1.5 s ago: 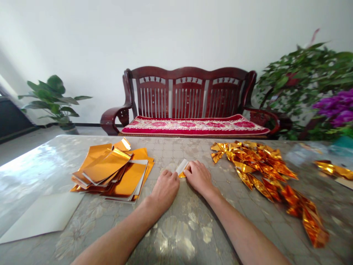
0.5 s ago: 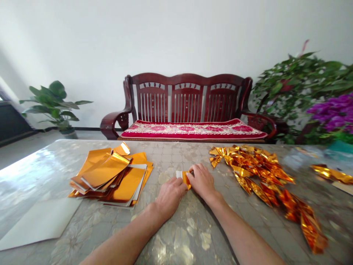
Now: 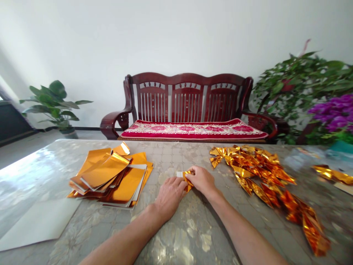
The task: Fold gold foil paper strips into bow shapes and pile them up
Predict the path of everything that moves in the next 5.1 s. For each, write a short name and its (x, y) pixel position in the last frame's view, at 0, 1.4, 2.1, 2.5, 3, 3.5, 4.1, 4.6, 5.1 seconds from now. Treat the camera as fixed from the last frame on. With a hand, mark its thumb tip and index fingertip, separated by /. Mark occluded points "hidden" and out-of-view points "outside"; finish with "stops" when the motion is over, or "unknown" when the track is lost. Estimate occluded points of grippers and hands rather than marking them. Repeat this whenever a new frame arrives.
small folded gold foil paper: (186, 179) (186, 181) (184, 185) (184, 185) (183, 185) (183, 186) (180, 179) (179, 176) (177, 174)
left hand: (187, 190)/(189, 186) (184, 191)/(185, 190) (180, 185)/(182, 185) (180, 185)/(181, 186) (181, 186)/(181, 186) (183, 189)/(182, 185) (176, 185)/(183, 181) (175, 181)/(177, 183) (176, 177)/(176, 181)
right hand: (189, 175)/(188, 173) (191, 178)/(186, 177) (188, 178)/(185, 179) (187, 181)/(186, 183) (186, 181)/(186, 183) (186, 182)/(185, 184) (187, 181)/(182, 181) (188, 180)/(184, 180) (185, 177)/(183, 179)

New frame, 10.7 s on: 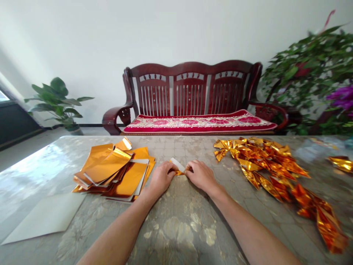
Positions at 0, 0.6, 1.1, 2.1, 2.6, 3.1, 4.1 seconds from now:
left hand: (173, 172)/(178, 171) (178, 174)/(179, 175) (179, 171)/(176, 171) (166, 168)/(173, 167) (171, 168)/(175, 168) (175, 173)/(176, 174) (175, 174)/(177, 164)
right hand: (187, 171)/(187, 172) (187, 171)/(187, 172) (187, 171)/(188, 172) (184, 174)/(181, 176) (181, 172)/(185, 173) (184, 173)/(188, 173) (189, 172)/(186, 164)

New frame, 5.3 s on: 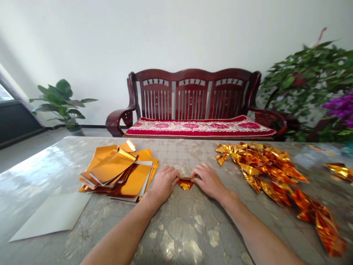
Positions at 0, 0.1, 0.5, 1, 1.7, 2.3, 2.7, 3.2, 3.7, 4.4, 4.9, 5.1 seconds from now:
small folded gold foil paper: (185, 183) (185, 184) (186, 184) (186, 183) (188, 174) (188, 176) (186, 181) (188, 183) (188, 184) (183, 171) stops
left hand: (178, 178)/(178, 180) (178, 178)/(177, 182) (177, 182)/(177, 185) (179, 181)/(177, 177) (185, 180)/(186, 185) (189, 179)/(188, 173) (183, 171)/(183, 170) (180, 166)/(184, 176) (187, 173)/(183, 179) (176, 165)/(174, 169) (178, 166)/(174, 168) (179, 166)/(175, 168)
right hand: (193, 178)/(193, 179) (193, 178)/(194, 180) (195, 179)/(194, 183) (194, 179)/(194, 178) (191, 169)/(190, 177) (191, 172)/(190, 176) (189, 176)/(187, 179) (189, 174)/(187, 178) (188, 175)/(186, 179) (192, 170)/(191, 163) (199, 163)/(194, 163) (198, 164)/(194, 161)

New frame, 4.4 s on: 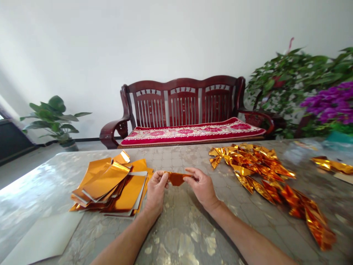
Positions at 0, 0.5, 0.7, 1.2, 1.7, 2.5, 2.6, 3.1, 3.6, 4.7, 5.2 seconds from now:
small folded gold foil paper: (176, 178) (179, 177) (178, 177) (179, 178) (182, 181) stops
left hand: (169, 173)/(167, 177) (171, 173)/(168, 176) (172, 173)/(168, 176) (172, 174)/(169, 178) (173, 181)/(175, 180) (172, 186)/(181, 183) (172, 185)/(181, 182) (172, 186)/(181, 182) (174, 184)/(181, 183) (173, 182)/(177, 185) (176, 185)/(180, 186)
right hand: (185, 177)/(184, 169) (191, 169)/(187, 169) (190, 170)/(187, 167) (187, 175)/(185, 172) (192, 178)/(190, 178) (192, 179)/(186, 179) (192, 179)/(186, 180) (193, 179)/(185, 179) (193, 180)/(184, 179) (191, 184)/(184, 184) (189, 183)/(183, 185)

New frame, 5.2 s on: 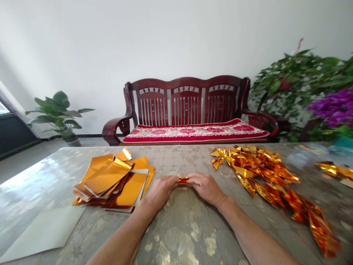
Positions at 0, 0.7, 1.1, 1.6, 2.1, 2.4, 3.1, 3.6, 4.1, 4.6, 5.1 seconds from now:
left hand: (177, 184)/(181, 185) (178, 185)/(182, 187) (177, 185)/(181, 188) (177, 185)/(180, 187) (176, 181)/(179, 175) (177, 181)/(181, 181) (178, 182)/(179, 185) (176, 183)/(176, 187) (175, 185)/(177, 187) (176, 187)/(178, 189) (178, 188)/(181, 191)
right hand: (190, 182)/(183, 184) (188, 184)/(182, 186) (189, 183)/(182, 186) (186, 184)/(180, 187) (190, 181)/(181, 173) (188, 181)/(182, 179) (190, 180)/(184, 179) (189, 181)/(183, 181) (189, 182)/(182, 181) (189, 183)/(181, 182) (188, 185)/(184, 188)

